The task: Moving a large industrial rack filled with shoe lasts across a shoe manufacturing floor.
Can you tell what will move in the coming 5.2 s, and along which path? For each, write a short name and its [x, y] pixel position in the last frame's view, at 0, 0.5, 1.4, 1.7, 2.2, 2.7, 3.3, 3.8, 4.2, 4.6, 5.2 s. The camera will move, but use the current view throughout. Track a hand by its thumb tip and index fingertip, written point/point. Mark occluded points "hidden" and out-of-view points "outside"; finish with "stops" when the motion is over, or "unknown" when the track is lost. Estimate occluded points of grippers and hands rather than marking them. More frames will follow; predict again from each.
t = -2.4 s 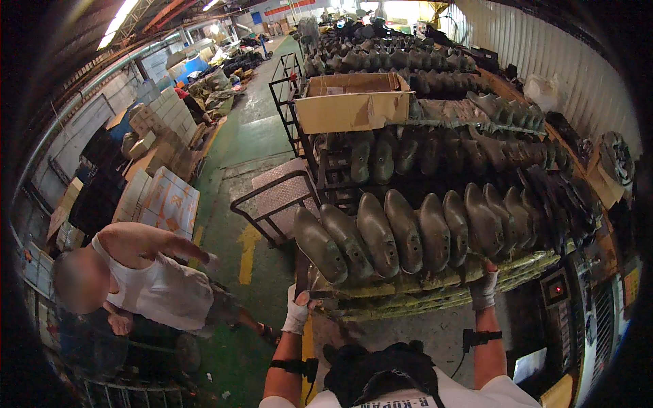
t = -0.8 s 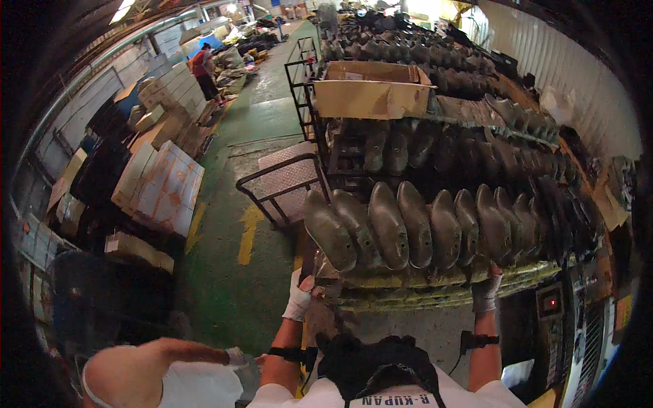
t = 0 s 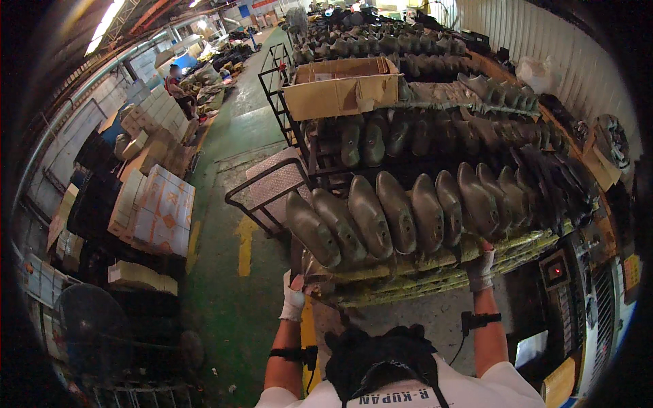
yellow metal rack of shoe lasts: [426, 243] [425, 245] [465, 240] [458, 234] [438, 241] stops
left hand: [299, 273]/[300, 267] [295, 276]/[297, 269] [272, 264]/[276, 255] [278, 271]/[283, 263] [295, 271]/[297, 266] [295, 272]/[294, 266] [300, 276]/[299, 267] [293, 275]/[292, 269] [293, 272]/[294, 269] [297, 271]/[300, 268] [291, 275]/[294, 270]
right hand: [488, 242]/[474, 233] [483, 239]/[469, 230] [461, 250]/[466, 236] [474, 239]/[464, 232] [485, 241]/[471, 229] [480, 243]/[469, 233] [486, 244]/[473, 233] [482, 240]/[468, 230] stops

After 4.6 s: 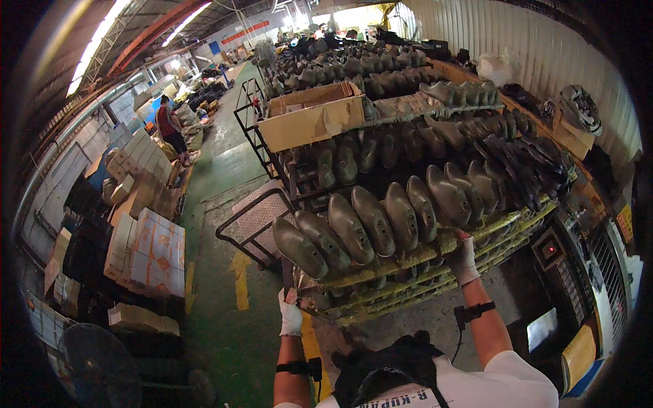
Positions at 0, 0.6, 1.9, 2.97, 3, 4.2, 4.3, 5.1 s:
left hand: [291, 289]/[294, 286] [287, 295]/[289, 290] [287, 292]/[287, 287] [293, 304]/[286, 293] [292, 303]/[286, 293] [287, 292]/[287, 289] [289, 291]/[290, 290] [290, 297]/[298, 293]

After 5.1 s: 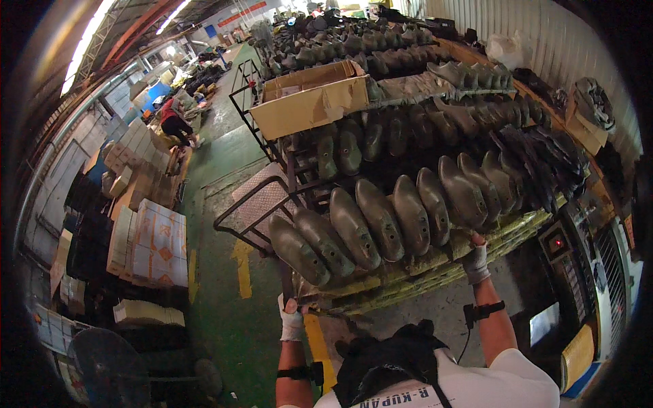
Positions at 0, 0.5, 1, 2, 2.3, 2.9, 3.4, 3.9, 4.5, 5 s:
yellow metal rack of shoe lasts: [426, 243] [427, 243] [427, 243] [428, 245] [426, 243] [430, 243] [455, 231] [451, 230] [437, 236] [431, 241]
left hand: [291, 298]/[299, 292] [294, 297]/[295, 287] [289, 290]/[291, 293] [293, 298]/[292, 290] [289, 299]/[296, 291] [291, 293]/[289, 284] [273, 288]/[280, 276] [267, 288]/[282, 282] [272, 289]/[285, 283] [284, 292]/[288, 290]

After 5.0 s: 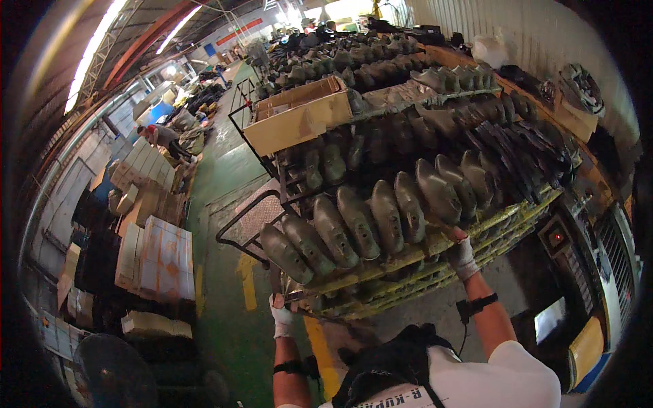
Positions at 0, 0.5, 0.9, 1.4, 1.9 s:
yellow metal rack of shoe lasts: [410, 243] [407, 243] [408, 240] [396, 238] [353, 259]
left hand: [275, 299]/[279, 297] [279, 296]/[280, 296] [284, 294]/[287, 291] [301, 297]/[307, 298] [310, 295]/[316, 290]
right hand: [444, 239]/[440, 229] [454, 228]/[441, 222] [461, 227]/[449, 219] [474, 218]/[464, 212] [448, 344]/[446, 344]

